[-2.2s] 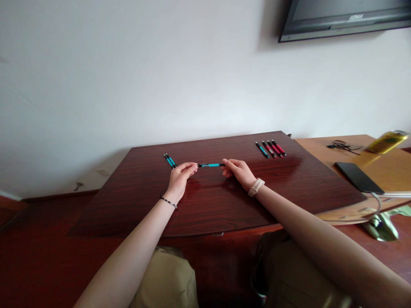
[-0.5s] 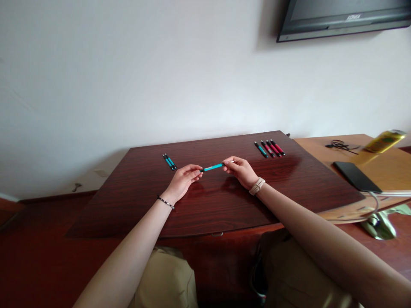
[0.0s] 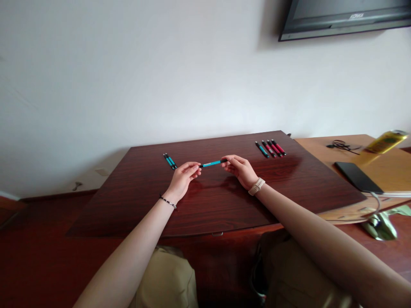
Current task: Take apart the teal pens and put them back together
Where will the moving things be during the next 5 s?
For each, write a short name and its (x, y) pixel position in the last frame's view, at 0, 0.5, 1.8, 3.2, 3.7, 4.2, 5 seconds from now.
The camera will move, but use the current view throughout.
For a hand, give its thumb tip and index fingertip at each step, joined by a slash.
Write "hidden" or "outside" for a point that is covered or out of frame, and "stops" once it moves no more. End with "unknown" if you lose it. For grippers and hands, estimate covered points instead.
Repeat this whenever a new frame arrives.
teal pen with black grip: (213, 163) (215, 162) (210, 164) (206, 171) (204, 172) (204, 169) (204, 175)
left hand: (198, 167)/(198, 166) (199, 168)/(199, 166) (213, 183)/(216, 174) (210, 184)/(216, 188) (210, 186)/(213, 191) (198, 165)/(198, 163) (201, 169)/(200, 163)
right hand: (228, 158)/(223, 160) (232, 154)/(223, 157) (211, 185)/(206, 163) (225, 182)/(219, 186) (216, 182)/(207, 175) (214, 180)/(208, 175) (211, 192)/(204, 185)

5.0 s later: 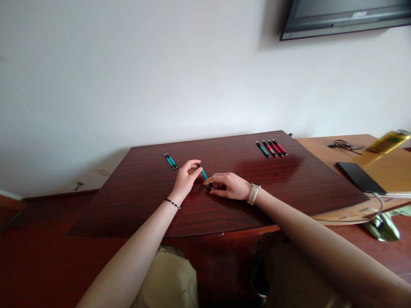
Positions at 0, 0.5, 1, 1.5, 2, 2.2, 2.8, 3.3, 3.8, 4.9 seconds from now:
teal pen with black grip: (205, 175) (206, 177) (221, 159) (259, 147) (258, 152) (256, 155) (254, 157) (255, 155) (255, 155) (260, 151)
left hand: (202, 169)/(201, 163) (205, 171)/(204, 164) (202, 170)/(201, 161) (203, 173)/(205, 168) (202, 175)/(206, 171) (204, 175)/(207, 173) (206, 176)/(209, 177) stops
right hand: (212, 192)/(205, 186) (212, 195)/(203, 185) (226, 175)/(219, 167) (264, 156)/(259, 151) (263, 155)/(260, 151) (259, 157)/(258, 155) (258, 162)/(255, 159) (261, 160)/(261, 160) (262, 161)/(263, 162) (265, 160)/(269, 160)

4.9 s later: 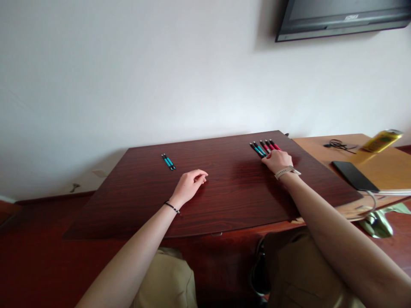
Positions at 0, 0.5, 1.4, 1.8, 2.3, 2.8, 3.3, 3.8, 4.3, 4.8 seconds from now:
teal pen with black grip: (170, 161) (170, 161) (170, 161) (170, 161) (170, 161) (170, 161) (170, 161) (169, 159) (171, 159) (188, 161)
left hand: (204, 177)/(208, 178) (204, 177)/(208, 178) (204, 177)/(208, 178) (205, 177)/(208, 177) (208, 178)/(212, 179) (211, 179)/(214, 179) (201, 169)/(206, 168) (179, 168)/(178, 165) (180, 168)/(181, 166) (191, 170)/(193, 170)
right hand: (263, 160)/(266, 160) (264, 161)/(265, 160) (262, 160)/(265, 161) (229, 175)/(225, 170) (216, 183)/(212, 174) stops

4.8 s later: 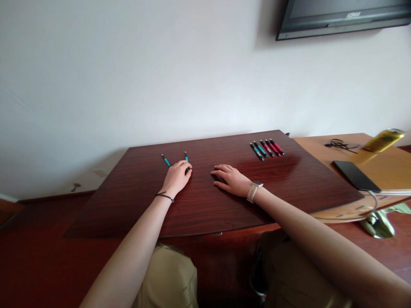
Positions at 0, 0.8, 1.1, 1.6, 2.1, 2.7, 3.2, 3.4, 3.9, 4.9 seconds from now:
teal pen with black grip: (187, 161) (206, 162) (215, 167) stops
silver pen tip: hidden (220, 156) (229, 162) hidden hidden hidden hidden hidden hidden (230, 163)
left hand: (190, 170)/(193, 170) (196, 168)/(196, 165) (205, 172)/(206, 168) (201, 168)/(201, 168) (202, 167)/(201, 170) (198, 162)/(196, 176) (199, 164)/(198, 170) (199, 165)/(197, 167) (197, 163)/(196, 171) (184, 170)/(187, 172)
right hand: (215, 183)/(211, 174) (220, 171)/(222, 152) (222, 165)/(223, 164) (223, 160)/(224, 168) (225, 157)/(230, 172) (221, 163)/(224, 170) (221, 168)/(221, 165) (221, 167)/(221, 164) stops

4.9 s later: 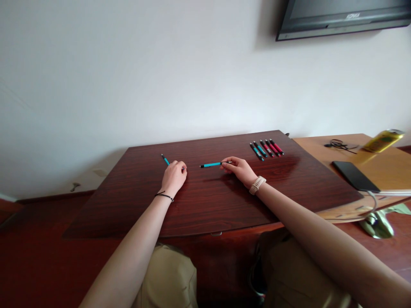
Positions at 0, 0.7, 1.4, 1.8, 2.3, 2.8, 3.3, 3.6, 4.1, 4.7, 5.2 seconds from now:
teal pen with black grip: (215, 164) (214, 164) (214, 166) (213, 167) (211, 168) (210, 170) (207, 170) (205, 172) (204, 176) stops
silver pen tip: (230, 163) (230, 163) hidden hidden hidden (225, 166) (221, 167) (219, 168) (218, 172) (215, 174) (214, 172)
left hand: (184, 170)/(187, 171) (186, 166)/(189, 160) (204, 169)/(206, 170) (202, 167)/(202, 174) (206, 172)/(205, 165) (206, 172)/(206, 171) (208, 172)/(209, 173) (208, 173)/(209, 174) (212, 176)/(212, 176) (212, 176)/(211, 181) (211, 176)/(210, 180)
right hand: (222, 164)/(222, 164) (222, 164)/(222, 164) (224, 158)/(227, 174) (221, 163)/(223, 172) (220, 166)/(221, 170) (218, 170)/(219, 169) (220, 163)/(225, 177) (218, 171)/(216, 170) (217, 169)/(222, 179) (216, 172)/(219, 178) (215, 173)/(215, 174)

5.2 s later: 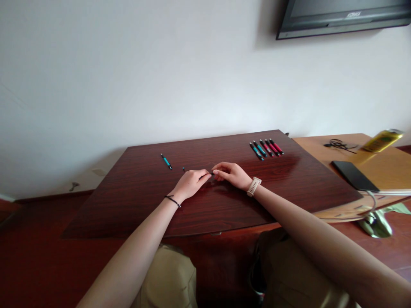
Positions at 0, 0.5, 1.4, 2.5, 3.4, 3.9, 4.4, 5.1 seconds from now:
teal pen with black grip: (200, 177) (201, 178) (201, 177) (201, 176) (187, 179) (181, 180) (181, 178) (178, 177)
silver pen tip: (213, 172) (214, 172) (214, 172) (217, 169) (213, 167) (205, 165) (201, 164) (200, 164)
left hand: (210, 176)/(210, 180) (211, 176)/(211, 180) (210, 176)/(211, 179) (209, 174)/(209, 178) (195, 177)/(196, 181) (190, 178)/(191, 181) (190, 176)/(190, 180) (186, 175)/(188, 178)
right hand: (215, 173)/(214, 174) (215, 173)/(214, 172) (216, 173)/(214, 171) (218, 170)/(217, 170) (215, 168)/(213, 168) (206, 166)/(206, 166) (203, 165)/(202, 165) (202, 164)/(201, 164)

